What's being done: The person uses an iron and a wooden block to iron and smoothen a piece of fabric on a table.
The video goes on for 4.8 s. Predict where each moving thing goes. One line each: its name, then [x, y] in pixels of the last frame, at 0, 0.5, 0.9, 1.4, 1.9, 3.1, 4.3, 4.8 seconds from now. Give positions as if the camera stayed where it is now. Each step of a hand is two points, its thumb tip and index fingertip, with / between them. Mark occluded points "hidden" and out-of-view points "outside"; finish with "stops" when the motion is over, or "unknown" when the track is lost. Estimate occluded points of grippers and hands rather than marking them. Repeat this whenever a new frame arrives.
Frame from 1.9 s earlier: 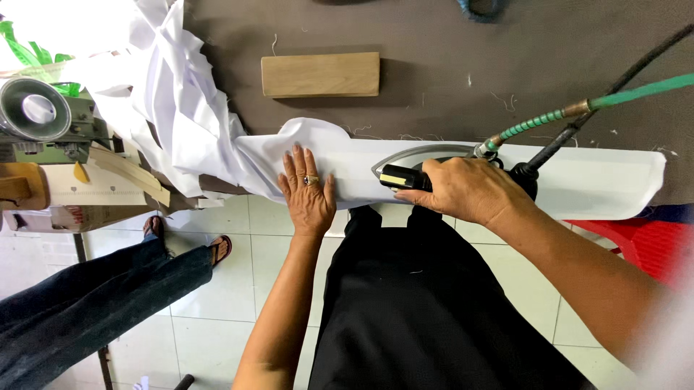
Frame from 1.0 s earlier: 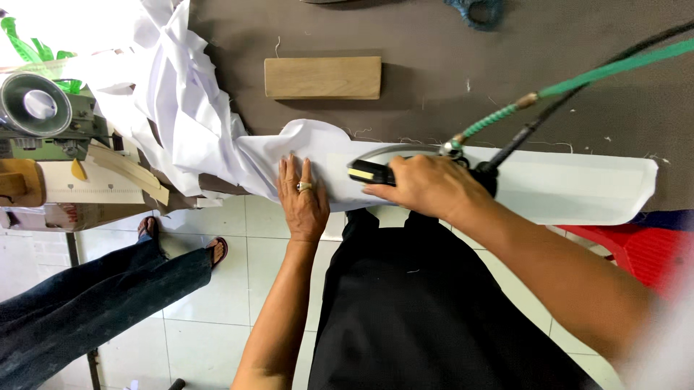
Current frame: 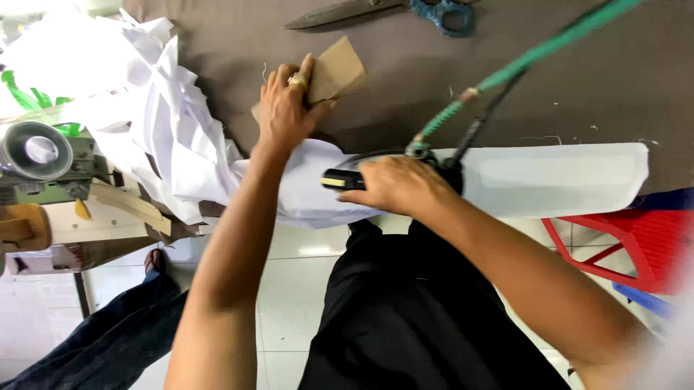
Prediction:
black steam iron with green hose: [390, 181] [464, 189] [520, 203] [587, 186] [456, 181] [367, 199] [358, 184] [454, 184]
wooden block: [312, 85] [329, 183] [392, 181] [454, 168] [285, 154] [279, 141] stops
left hand: [332, 114]/[315, 67] [342, 198]/[340, 159] [408, 204]/[425, 167] [474, 188]/[475, 146] [313, 160]/[277, 133] [295, 142]/[261, 123] [282, 145]/[263, 128] [300, 146]/[264, 128]
right hand: [336, 198]/[366, 183] [430, 176]/[464, 182] [493, 181]/[525, 193] [589, 142]/[600, 190] [415, 197]/[445, 192] [318, 219]/[355, 207] [310, 198]/[347, 192] [410, 194]/[441, 191]

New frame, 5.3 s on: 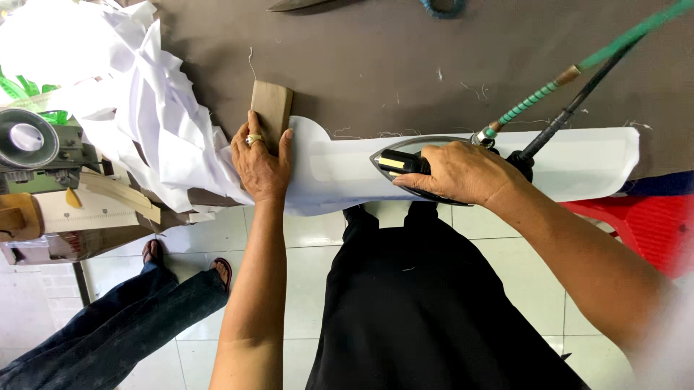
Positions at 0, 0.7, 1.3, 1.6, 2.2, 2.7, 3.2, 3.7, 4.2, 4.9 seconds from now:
black steam iron with green hose: [442, 168] [443, 169] [485, 178] [556, 166] [377, 168] [327, 164] [342, 161] [363, 166] [509, 160] [615, 32]
wooden block: [268, 126] [315, 152] [367, 165] [432, 160] [262, 153] [262, 144] [263, 146] [261, 149] [332, 165] [382, 96]
long white fabric piece: [423, 170] [423, 170] [423, 170] [423, 170] [423, 170] [423, 170] [423, 170] [423, 170] [423, 170] [460, 182]
left hand: [290, 131]/[250, 112] [322, 171]/[310, 123] [376, 188]/[388, 148] [437, 183]/[451, 144] [284, 158]/[248, 133] [248, 157]/[241, 136] [274, 157]/[246, 137] [284, 162]/[248, 138] [338, 181]/[329, 146] [263, 166]/[258, 130]
right hand: [399, 178]/[431, 174] [399, 174]/[432, 172] [449, 152]/[486, 166] [536, 125]/[558, 171] [330, 180]/[367, 174] [280, 176]/[319, 172] [288, 170]/[329, 167] [312, 179]/[352, 174] [481, 156]/[505, 147] [599, 54]/[616, 57]

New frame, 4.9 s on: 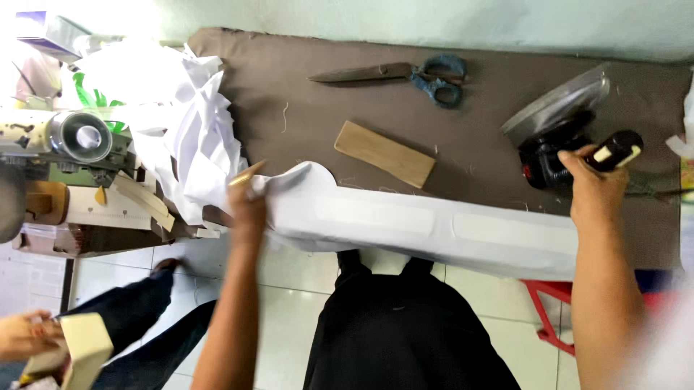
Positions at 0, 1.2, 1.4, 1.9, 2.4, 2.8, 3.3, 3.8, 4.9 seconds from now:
black steam iron with green hose: [566, 135] [551, 137] [551, 137] [551, 137] [551, 137] [567, 134] [575, 134] stops
wooden block: [385, 154] [395, 193] [409, 219] [348, 220] [411, 151] [411, 151] [408, 147] [395, 128] [395, 128]
long white fabric piece: [428, 225] [406, 222] [405, 225] [404, 221] [415, 224] [434, 226] [417, 233] [402, 236] [385, 182]
left hand: [274, 193]/[277, 163] [273, 221]/[273, 216] [263, 231]/[264, 227] [266, 202]/[265, 196] [285, 184]/[285, 154] [280, 191]/[277, 186] [265, 215]/[267, 212] [253, 209]/[254, 208] [232, 211]/[242, 206]
right hand: [566, 151]/[579, 156] [402, 214]/[396, 193] [407, 236]/[397, 217] [346, 234]/[338, 215] [443, 178]/[454, 150] [572, 158]/[602, 158] [433, 177]/[441, 134] [549, 250]/[556, 244] [533, 252]/[525, 246]

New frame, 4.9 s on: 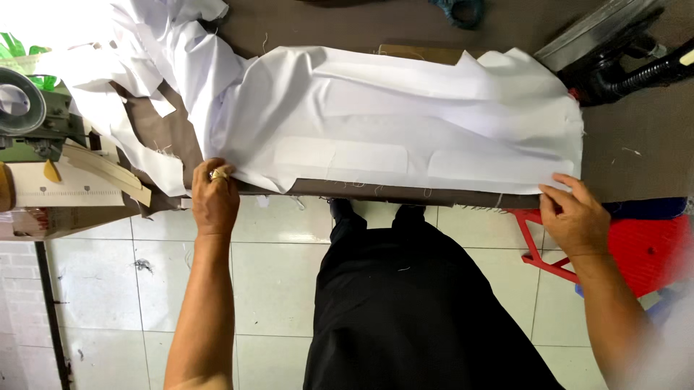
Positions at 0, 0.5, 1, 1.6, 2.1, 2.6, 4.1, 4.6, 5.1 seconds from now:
black steam iron with green hose: [609, 56] hidden hidden [356, 149] [304, 144] [309, 139] [375, 142] [377, 141] [381, 138]
long white fabric piece: [396, 125] [397, 115] [397, 115] [379, 101] [380, 104] [390, 98] [422, 102] [436, 110] [434, 114]
left hand: [221, 174]/[231, 166] [374, 178]/[349, 144] [302, 171]/[273, 151] [245, 175]/[215, 173] [235, 177]/[234, 185] [318, 282]/[310, 289] [345, 27]/[340, 10] [376, 58]/[377, 34] [401, 51]/[424, 26]

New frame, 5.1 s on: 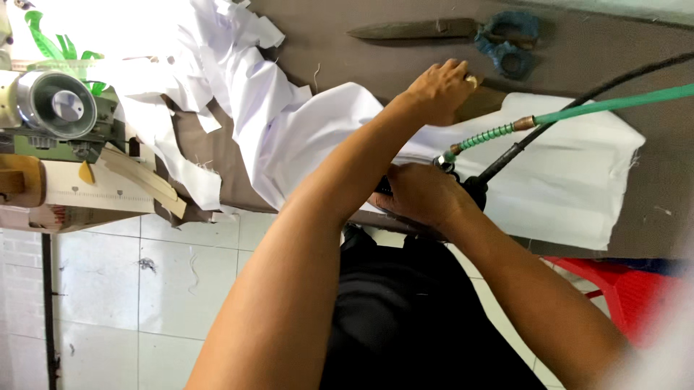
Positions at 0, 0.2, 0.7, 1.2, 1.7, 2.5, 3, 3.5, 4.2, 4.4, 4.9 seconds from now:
black steam iron with green hose: [425, 186] [406, 185] [368, 179] [347, 185] [375, 188] [452, 239] [489, 231] [531, 245] [538, 230] [527, 221] [540, 225]
wooden block: [461, 102] [451, 80] [227, 192] [256, 262] [274, 226] [341, 187] [391, 190] [443, 206] [374, 192] [378, 192] [406, 191]
left hand: [444, 100]/[469, 79] [408, 88]/[424, 63] [213, 214]/[260, 187] [230, 250]/[266, 245] [254, 216]/[281, 215] [349, 210]/[368, 184] [396, 218]/[421, 184] [448, 231]/[475, 197] [381, 222]/[407, 185] [382, 221]/[404, 183] [406, 220]/[431, 183]
right hand: [367, 194]/[395, 185] [360, 195]/[392, 183] [315, 193]/[350, 182] [292, 200]/[327, 185] [322, 187]/[352, 182] [421, 219]/[450, 232] [462, 210]/[487, 226] [522, 224]/[550, 239] [506, 229]/[535, 232] [483, 225]/[516, 225] [493, 218]/[516, 219]

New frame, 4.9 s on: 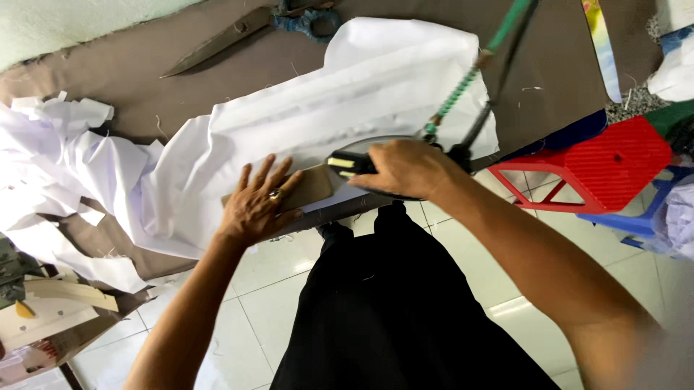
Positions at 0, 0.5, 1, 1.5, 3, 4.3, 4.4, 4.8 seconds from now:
black steam iron with green hose: [396, 166] [457, 160] [498, 169] [509, 169] [412, 165] [388, 163] [411, 157] [478, 144]
wooden block: [280, 192] [334, 176] [378, 159] [412, 148] [272, 190] [260, 197] [283, 190] [353, 166]
left hand: [299, 216]/[301, 172] [356, 199]/[360, 156] [400, 182]/[406, 139] [431, 171]/[440, 127] [297, 206]/[286, 165] [284, 218]/[273, 174] [306, 212]/[298, 167] [373, 191]/[377, 144]
right hand: [347, 182]/[380, 169] [430, 156]/[465, 152] [485, 135]/[516, 155] [502, 130]/[528, 158] [391, 193]/[402, 174] [363, 189]/[369, 174] [388, 182]/[393, 165] [466, 142]/[487, 146]

